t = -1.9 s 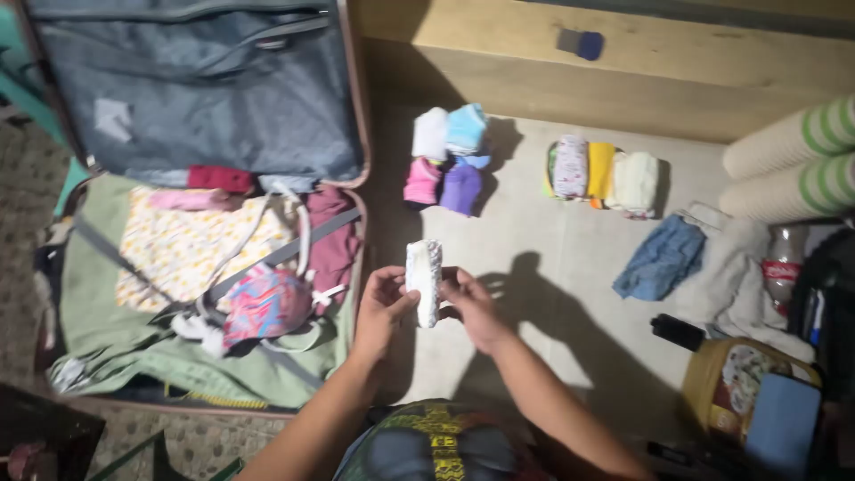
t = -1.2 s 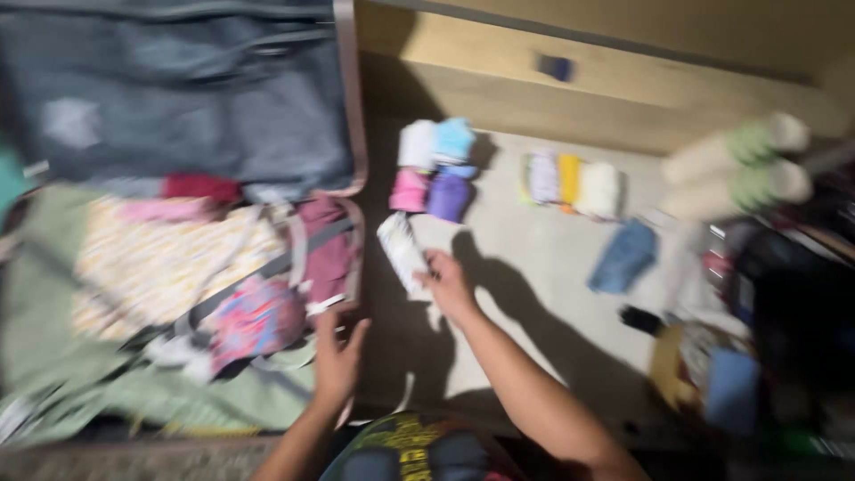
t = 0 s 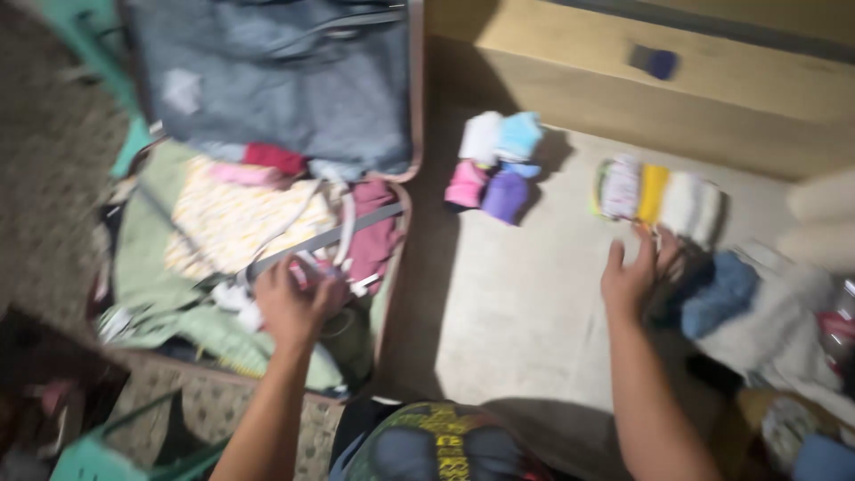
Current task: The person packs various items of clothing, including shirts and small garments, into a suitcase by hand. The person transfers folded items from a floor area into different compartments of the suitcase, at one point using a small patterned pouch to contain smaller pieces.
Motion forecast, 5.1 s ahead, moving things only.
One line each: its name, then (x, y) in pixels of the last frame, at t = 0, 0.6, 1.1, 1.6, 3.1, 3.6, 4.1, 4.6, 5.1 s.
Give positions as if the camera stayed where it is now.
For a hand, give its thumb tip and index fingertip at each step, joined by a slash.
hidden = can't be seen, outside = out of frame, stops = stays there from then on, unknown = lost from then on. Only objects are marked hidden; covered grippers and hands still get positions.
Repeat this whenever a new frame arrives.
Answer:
pink and blue patterned garment: (310, 277) (333, 315) (417, 311) (570, 283) (464, 262) (473, 257) stops
light pink folded garment: (244, 175) (244, 175) (244, 175) (244, 175) (244, 175) (244, 175) (238, 196) (255, 199) (347, 274)
dark red folded garment: (274, 159) (274, 159) (274, 159) (274, 159) (274, 159) (274, 159) (244, 168) (246, 184) (321, 278)
left hand: (331, 281)/(293, 255) (319, 321)/(305, 308) (395, 327)/(395, 318) (451, 334)/(448, 332) (199, 361)/(169, 380) (197, 364)/(161, 365) (178, 388)/(130, 397) (223, 295)/(206, 283) (319, 279)/(337, 266)
right hand: (613, 243)/(629, 229) (356, 337)/(337, 283) (415, 325)/(418, 299) (590, 285)/(597, 268) (466, 279)/(492, 257) (307, 241)/(308, 204) (242, 215)/(246, 178) (270, 216)/(273, 192) (375, 262)/(360, 255)

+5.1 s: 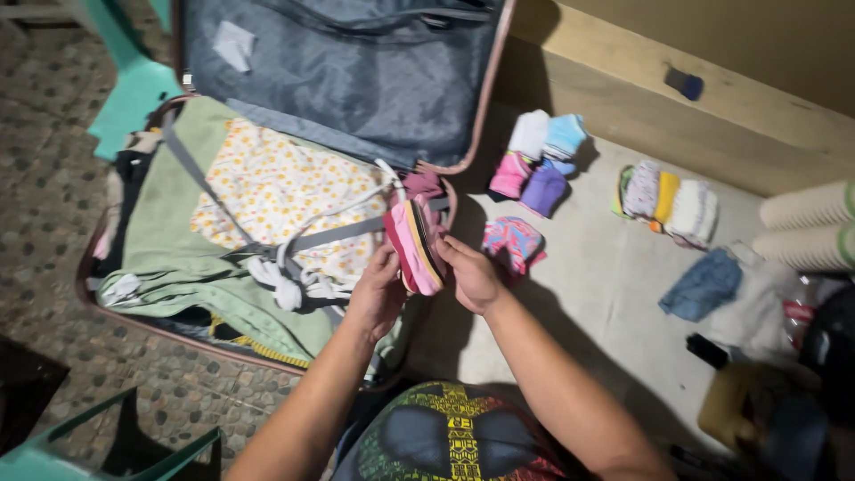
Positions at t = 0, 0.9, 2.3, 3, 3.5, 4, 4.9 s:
light pink folded garment: (418, 250) (688, 232) (690, 188) stops
dark red folded garment: (398, 251) (500, 315) (624, 222) (658, 182) (671, 177) stops
gray suitcase strap: (200, 180) (200, 180) (200, 180) (200, 180) (200, 180) (218, 184) (215, 180)
gray suitcase strap: (347, 231) (347, 231) (347, 231) (347, 231) (347, 231) (393, 225) (421, 221)
left hand: (391, 253)/(404, 243) (505, 313)/(504, 314) (521, 319)/(520, 296) (392, 301)/(391, 287) (290, 275)/(265, 248) (272, 258)/(270, 233) (252, 243)/(239, 241)
right hand: (443, 241)/(424, 234) (667, 251)/(677, 241) (624, 235)/(633, 235) (650, 212)/(658, 205) (453, 282)/(456, 266) (286, 259)/(285, 236) (315, 243)/(325, 240)

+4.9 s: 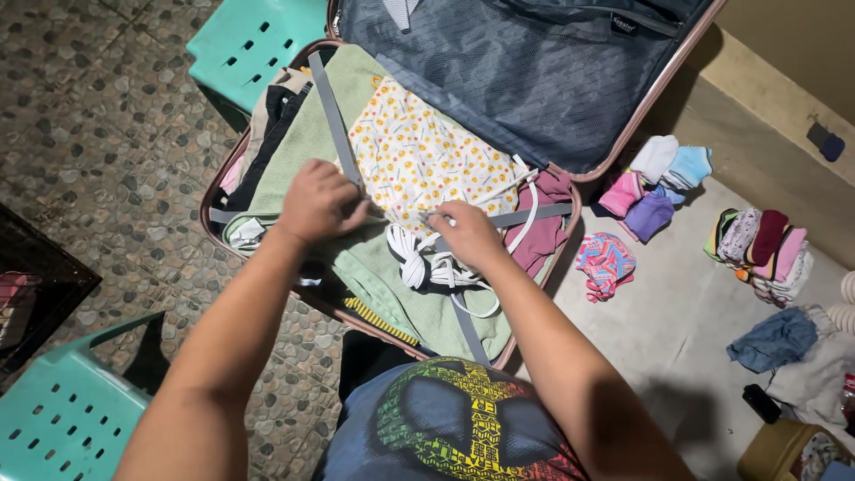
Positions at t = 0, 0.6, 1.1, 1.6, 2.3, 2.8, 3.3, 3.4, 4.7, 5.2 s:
gray suitcase strap: (335, 123) (317, 101) hidden hidden hidden hidden hidden hidden hidden hidden
gray suitcase strap: (524, 216) (540, 224) (543, 255) (509, 331) (558, 278) (550, 258) (561, 238) (570, 241) hidden hidden
white strappy bundle: (417, 261) (453, 266) (493, 288) (501, 285) (541, 324) (519, 340) (548, 308) (564, 316) (725, 409) (725, 409)
blue cloth: (774, 339) (774, 339) (774, 339) (774, 339) (774, 339) (774, 339) (774, 339) (774, 339) (774, 339) (845, 341)
white towel: (815, 385) (815, 385) (815, 385) (815, 385) (815, 385) (815, 385) (815, 385) (815, 385) (815, 385) outside
left hand: (365, 204)/(353, 199) (341, 187)/(341, 179) unknown
right hand: (431, 220)/(437, 217) (559, 234)/(562, 244) (546, 285)/(554, 284) (517, 300)/(543, 276) (539, 375)/(546, 361) (541, 324)/(553, 296) (560, 317)/(571, 302) (576, 324)/(593, 308) (739, 335)/(761, 332) (804, 333)/(830, 343)

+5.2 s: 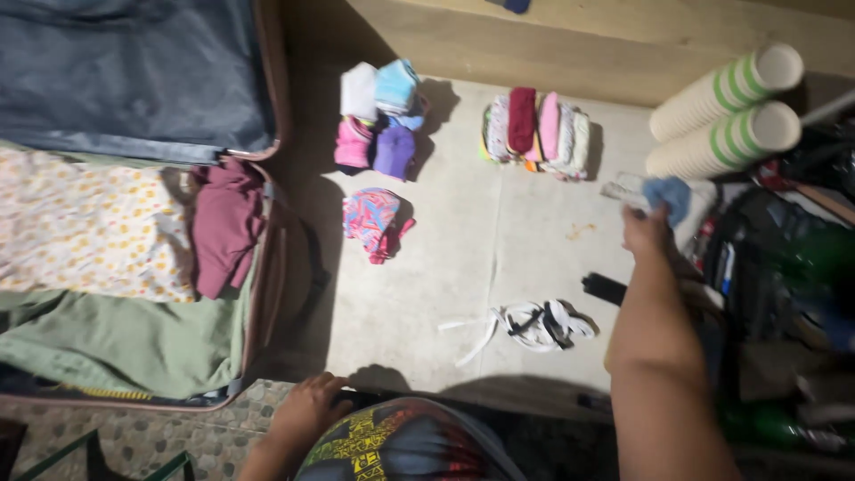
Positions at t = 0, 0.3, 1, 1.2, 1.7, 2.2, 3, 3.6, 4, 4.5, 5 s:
white towel: (696, 214) (704, 238) stops
small black case: (605, 289) (604, 288) (710, 336) (687, 336) (713, 334) stops
yellow basket with blue box: (684, 346) (684, 346) (696, 359) (684, 364) (712, 340) stops
white pouch with yellow pattern: (91, 227) (91, 227) (91, 227) (91, 227) (91, 227) (139, 218) (159, 233) (223, 271) (205, 292) (177, 322) (201, 299)
left hand: (350, 408)/(347, 384) (352, 404)/(353, 385) (391, 372)/(391, 354) (382, 371)/(383, 352) (312, 375)/(316, 364) (174, 302)/(173, 294) (115, 271)/(132, 269) (116, 371)/(75, 308) (20, 442)/outside (52, 414)/(69, 377) (54, 400)/(38, 338)
right hand: (630, 208)/(668, 204) (573, 302)/(585, 269) (669, 341)/(674, 324) (662, 346)/(667, 320) (494, 277)/(486, 257) (196, 279)/(195, 219) (170, 282)/(190, 238) (244, 278)/(254, 223) (200, 272)/(206, 234) (132, 367)/(70, 369) (166, 330)/(167, 291)

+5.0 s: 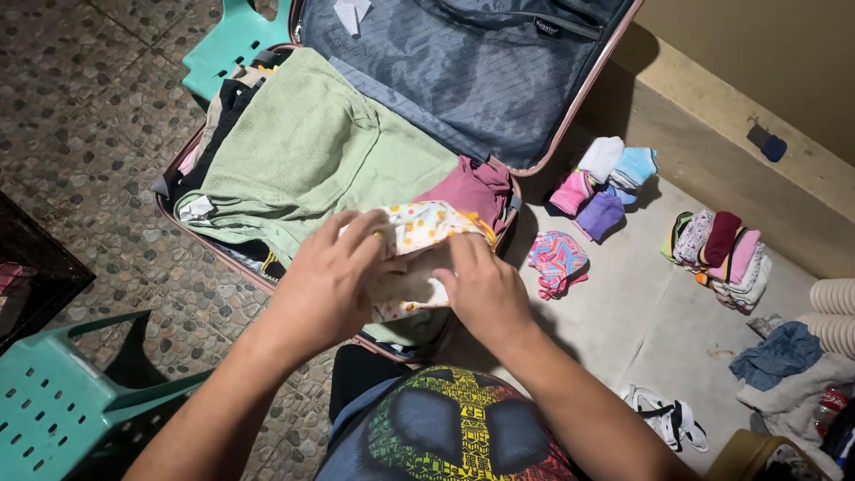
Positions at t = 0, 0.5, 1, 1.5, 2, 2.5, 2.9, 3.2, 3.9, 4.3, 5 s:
white strappy bundle: (665, 417) (665, 417) (665, 417) (665, 417) (665, 417) (665, 417) (665, 417) (665, 417) (703, 455) outside outside
white pouch with yellow pattern: (421, 254) (398, 246) (426, 296) (536, 330) (576, 383) (527, 359) (501, 337) (498, 341) (480, 329) (476, 340) (498, 344)
pale pink strappy sandals: hidden hidden (540, 338) (683, 405) outside (853, 457) (699, 371) (714, 358) (726, 352) (747, 338) (753, 399)
black flip-flops: hidden hidden (493, 303) (637, 364) (768, 464) (818, 422) (634, 338) (652, 331) (666, 339) (667, 325) (704, 369)
left hand: (356, 291)/(380, 241) (373, 291)/(389, 244) (414, 316)/(404, 232) (510, 348)/(534, 284) (581, 401)/(593, 343) (507, 380)/(522, 349) (489, 381)/(499, 339) (486, 385)/(497, 345) (479, 388)/(483, 343) (469, 397)/(474, 353) (490, 394)/(493, 348)
right hand: (436, 274)/(455, 246) (440, 245)/(424, 211) (515, 347)/(538, 303) (663, 401)/(698, 371) outside outside (711, 416)/(703, 397) (726, 400)/(704, 394) (657, 454)/(684, 433) (672, 362)/(713, 337) (670, 375)/(718, 377)

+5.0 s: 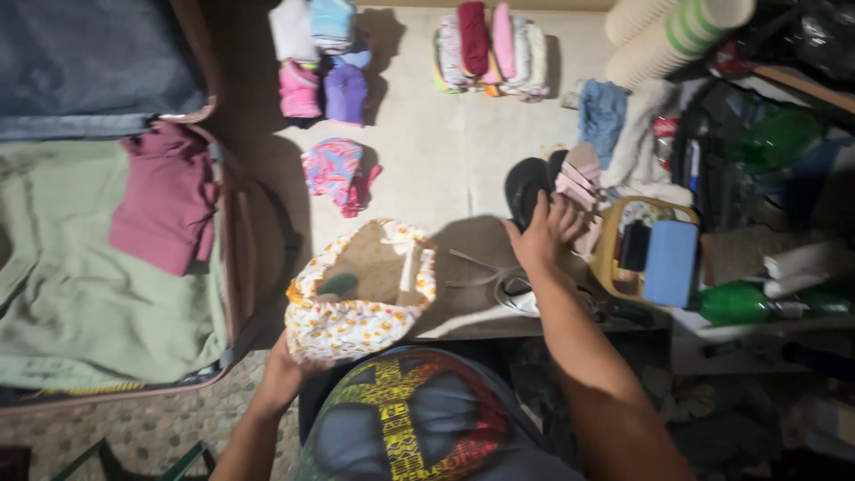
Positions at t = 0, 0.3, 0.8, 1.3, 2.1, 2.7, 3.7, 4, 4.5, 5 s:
white pouch with yellow pattern: (358, 294) (374, 318) (372, 307) (344, 304) (363, 311) (372, 311) (398, 313) (413, 295) (397, 284) (388, 263)
bright pink sandal: hidden hidden hidden (427, 246) (478, 193) (484, 190) (544, 202) stops
bright pink sandal: hidden hidden hidden hidden (339, 319) (349, 318) hidden hidden (525, 265) (608, 190)
left hand: (331, 363)/(320, 316) (296, 300)/(328, 294) (329, 329)/(325, 299) (294, 332)/(298, 310) (321, 342)/(329, 324) (326, 339)/(333, 322) (360, 308)/(366, 288) (369, 315)/(377, 290) (339, 307)/(359, 309) (351, 320)/(356, 317)
right hand: (503, 219)/(541, 191) (473, 275)/(475, 275) (381, 315)/(387, 307) (518, 262)/(495, 225) (479, 258)/(484, 239) (482, 234)/(504, 206) (444, 330)/(442, 299) (446, 317)/(444, 312) (549, 257)/(540, 239) (630, 235)/(625, 229)

